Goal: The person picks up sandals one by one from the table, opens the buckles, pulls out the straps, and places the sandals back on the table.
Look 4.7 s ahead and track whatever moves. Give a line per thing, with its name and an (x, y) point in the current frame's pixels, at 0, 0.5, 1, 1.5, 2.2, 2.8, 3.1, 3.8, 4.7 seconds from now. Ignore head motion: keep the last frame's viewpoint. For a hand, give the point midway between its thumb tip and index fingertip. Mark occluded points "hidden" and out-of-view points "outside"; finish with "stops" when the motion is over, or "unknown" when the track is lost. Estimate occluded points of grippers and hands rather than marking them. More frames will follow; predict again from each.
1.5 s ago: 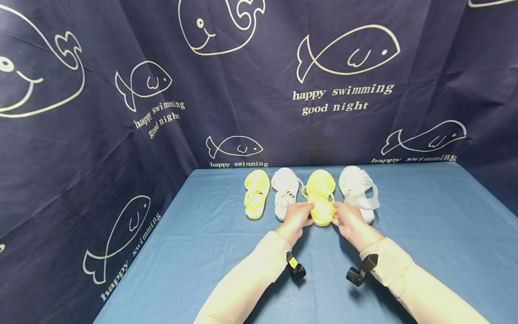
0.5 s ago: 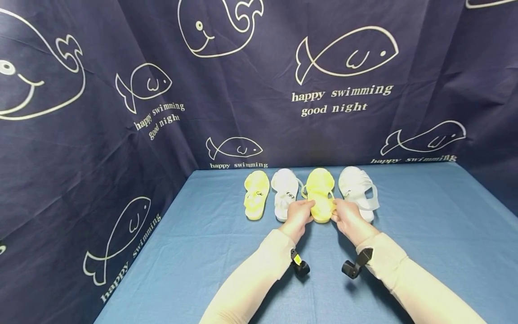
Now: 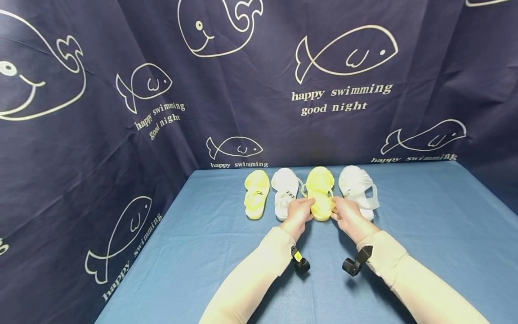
left hand: (320, 199) (320, 197) (323, 190) (337, 188) (359, 196) (360, 196) (359, 198) (365, 202) (367, 210)
right hand: (341, 200) (339, 199) (340, 197) (348, 191) (371, 185) (391, 186) (396, 187) (380, 198) (383, 205)

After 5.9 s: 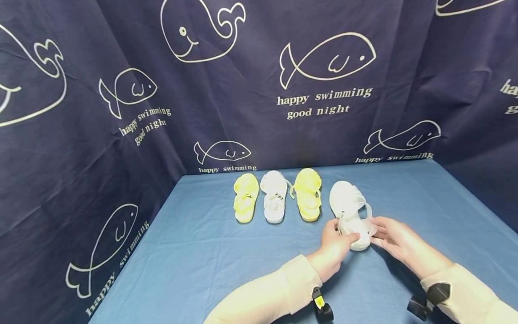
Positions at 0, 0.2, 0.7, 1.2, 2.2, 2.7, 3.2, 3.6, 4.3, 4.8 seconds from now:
white sandal: (350, 214) (352, 217) (354, 221) stops
left hand: (357, 229) (359, 233) (360, 237) (361, 242) (350, 234) (349, 235) (350, 237) (350, 237) (348, 234) (346, 231)
right hand: (376, 220) (378, 222) (379, 227) (381, 231) (369, 219) (357, 212) (350, 219) (351, 222) (353, 228) (350, 229)

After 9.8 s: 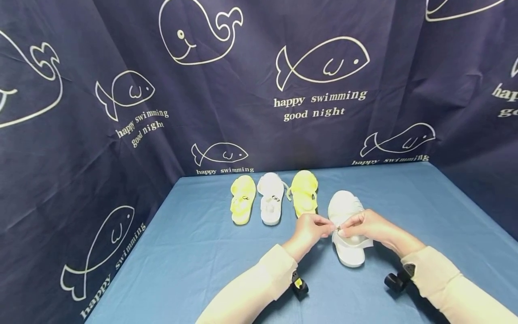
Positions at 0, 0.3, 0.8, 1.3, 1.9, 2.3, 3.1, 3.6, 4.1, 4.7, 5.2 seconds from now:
left hand: (341, 228) (343, 227) (343, 226) (344, 226) (342, 229) (343, 226) (344, 224) (345, 220) (345, 211) (348, 231) (347, 230)

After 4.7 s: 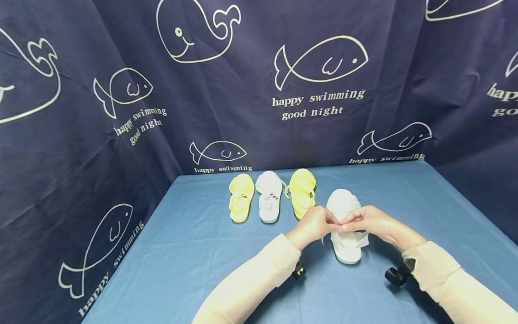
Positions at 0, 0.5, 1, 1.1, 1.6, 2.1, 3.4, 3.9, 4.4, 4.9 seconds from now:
right hand: (346, 228) (345, 227) (339, 224) (338, 223) (342, 224) (342, 226) (352, 224) (352, 230) (356, 229) (359, 228)

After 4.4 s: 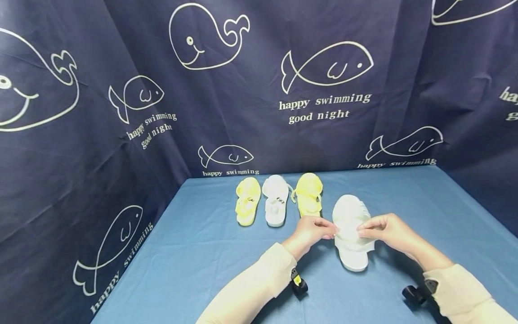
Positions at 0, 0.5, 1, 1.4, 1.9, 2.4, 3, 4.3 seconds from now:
right hand: (363, 233) (366, 233) (372, 237) (382, 231) (390, 224) unknown

